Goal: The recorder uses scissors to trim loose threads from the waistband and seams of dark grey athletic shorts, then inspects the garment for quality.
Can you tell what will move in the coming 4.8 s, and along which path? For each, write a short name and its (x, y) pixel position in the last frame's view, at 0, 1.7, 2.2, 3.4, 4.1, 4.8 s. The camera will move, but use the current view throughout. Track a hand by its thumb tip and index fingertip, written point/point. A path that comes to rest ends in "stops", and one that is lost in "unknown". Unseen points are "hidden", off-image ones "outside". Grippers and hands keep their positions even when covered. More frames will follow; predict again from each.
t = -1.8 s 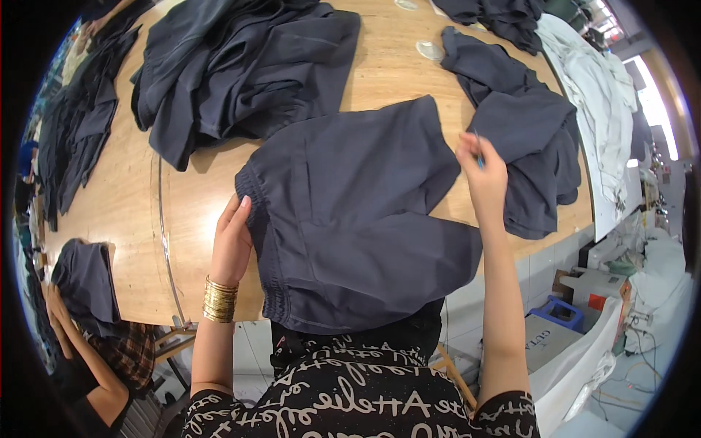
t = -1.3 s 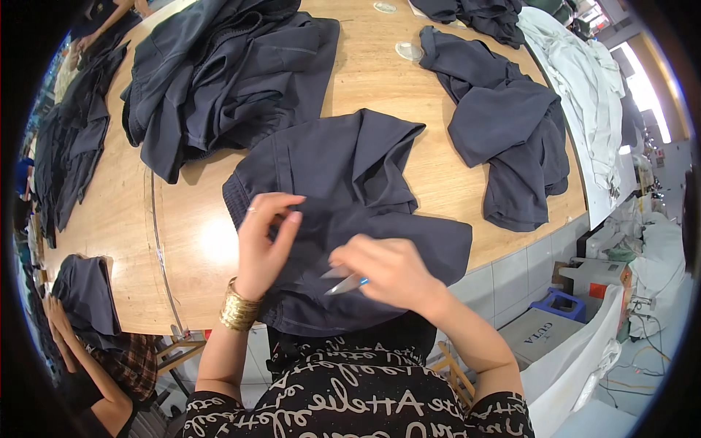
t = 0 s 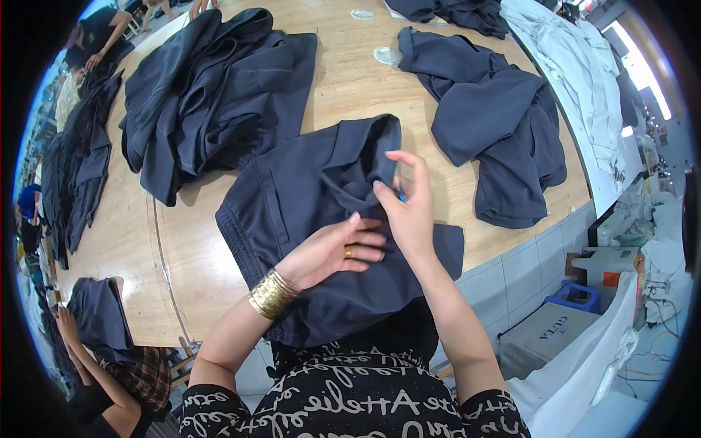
dark grey athletic shorts: (329, 219) (343, 260) (336, 257) (327, 234) (338, 240) (336, 224)
blue-handled thread scissors: (400, 189) (452, 239) (452, 223) (414, 238) (459, 249) (463, 249)
left hand: (357, 215)/(380, 227) (331, 206)/(344, 199) (295, 181)/(317, 182) (337, 231)/(351, 220) (299, 214)/(318, 220) (392, 243)/(373, 265)
right hand: (376, 186)/(388, 160) (425, 237)/(429, 229) (437, 226)/(438, 213) (406, 239)/(420, 212) (447, 224)/(438, 240) (439, 246)/(449, 233)

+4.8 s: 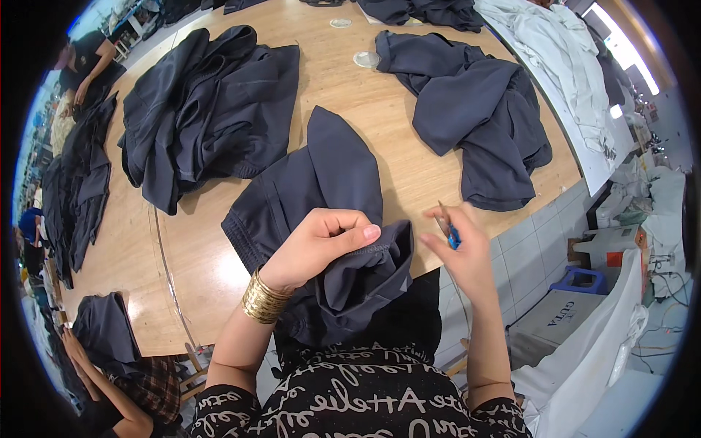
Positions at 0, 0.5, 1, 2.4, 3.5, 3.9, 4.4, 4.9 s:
blue-handled thread scissors: (449, 230) (417, 267) (412, 261) (409, 259) (425, 212) (467, 228) (432, 273) (503, 206)
left hand: (377, 226)/(362, 250) (382, 231)/(367, 255) (385, 234)/(375, 256) (384, 231)/(376, 254) (329, 260)/(326, 304) (345, 245)/(368, 242) (354, 256)/(374, 243) (246, 251)/(255, 227)
right hand: (425, 230)/(434, 216) (400, 280)/(414, 241) (409, 272)/(411, 238) (406, 268)/(413, 247) (403, 209)/(419, 219) (439, 219)/(453, 228) (407, 255)/(410, 232) (486, 199)/(489, 187)

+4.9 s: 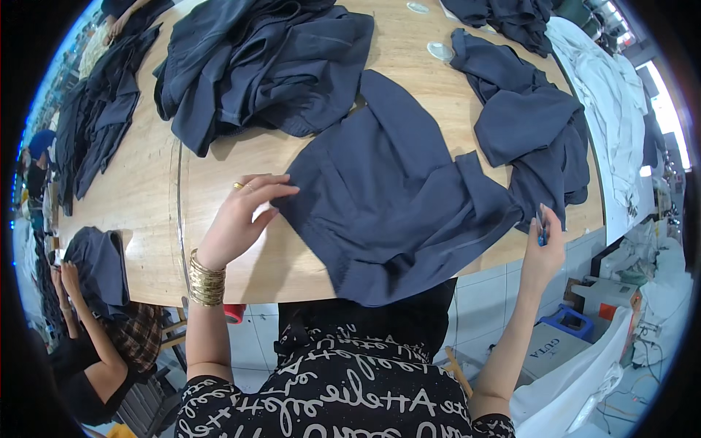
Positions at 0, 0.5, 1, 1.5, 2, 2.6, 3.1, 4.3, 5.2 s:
dark grey athletic shorts: (389, 197) (397, 199) (399, 199) (397, 203) (415, 205) (434, 208) (415, 201) (414, 203) (420, 205)
blue-handled thread scissors: (542, 233) (370, 296) (371, 297) (374, 297) (532, 235) (535, 231) (476, 244) (513, 285) (448, 286)
left hand: (279, 212)/(297, 189) (298, 223)/(324, 201) (344, 208)/(343, 204) (315, 249)/(321, 237) (373, 189)/(363, 202) (406, 184)/(398, 199) (397, 324)/(402, 324) (391, 265)/(402, 269) (411, 284)/(415, 265)
right hand: (529, 222)/(535, 211) (368, 304)/(371, 260) (368, 298)/(371, 260) (374, 295)/(373, 262) (503, 224)/(502, 228) (509, 222)/(507, 229) (463, 238)/(472, 227) (490, 282)/(496, 279) (424, 284)/(435, 276)

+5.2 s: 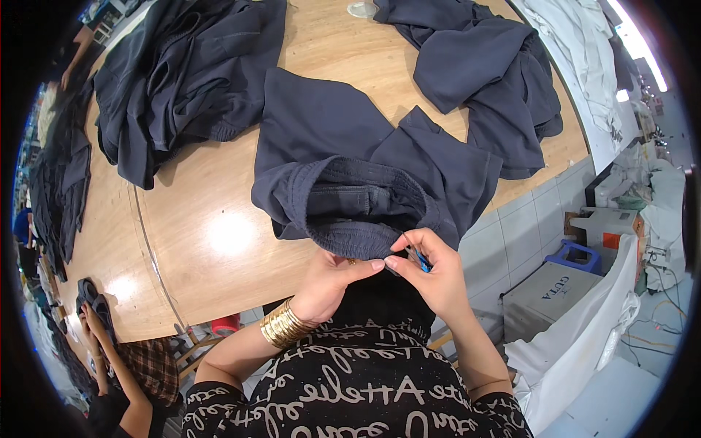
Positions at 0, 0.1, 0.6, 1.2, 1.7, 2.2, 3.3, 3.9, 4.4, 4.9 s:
dark grey athletic shorts: (367, 175) (367, 176) (370, 176) (371, 175) (368, 175) (363, 176) (371, 173) (378, 189) (385, 187) (385, 188)
blue-handled thread scissors: (418, 256) (417, 259) (426, 265) (423, 264) (414, 265) (423, 265) (403, 273) (445, 239) (433, 247) (434, 248)
left hand: (376, 262)/(377, 240) (379, 264)/(380, 244) (381, 264)/(382, 239) (381, 265)/(378, 251) (382, 265)/(375, 260) (380, 269)/(378, 255) (345, 178)/(343, 158) (376, 217)/(377, 207) (388, 234)/(382, 222) (389, 236)/(383, 222)
right hand: (390, 259)/(401, 248) (390, 260)/(400, 250) (400, 260)/(409, 248) (405, 270)/(422, 256) (400, 272)/(417, 258) (405, 268)/(418, 259) (397, 269)/(402, 259) (417, 231)/(429, 209) (416, 253)/(437, 232) (418, 255)/(439, 237)

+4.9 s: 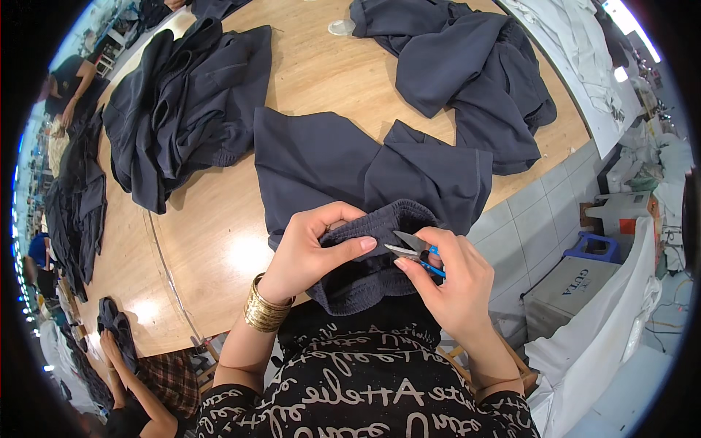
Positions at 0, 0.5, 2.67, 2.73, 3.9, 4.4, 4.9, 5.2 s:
left hand: (372, 243)/(368, 230) (374, 242)/(369, 228) (370, 246)/(374, 236) (371, 246)/(375, 236) (372, 250)/(373, 242) stops

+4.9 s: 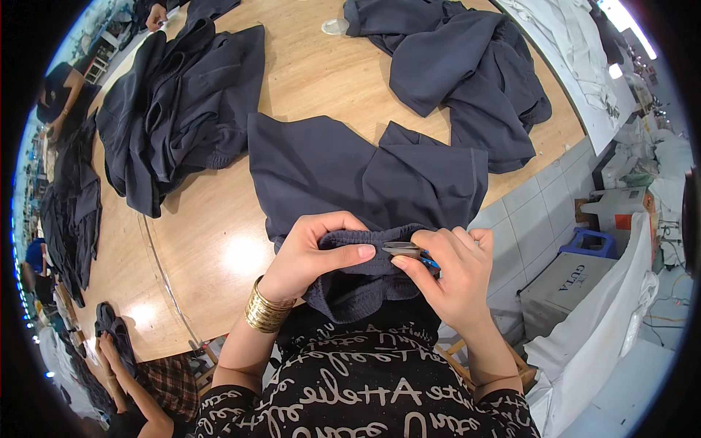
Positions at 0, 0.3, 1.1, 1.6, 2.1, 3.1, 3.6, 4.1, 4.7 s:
blue-handled thread scissors: (410, 251) (411, 250) (412, 250) (422, 258) (432, 266) (435, 245) (412, 252) (407, 252) (468, 224)

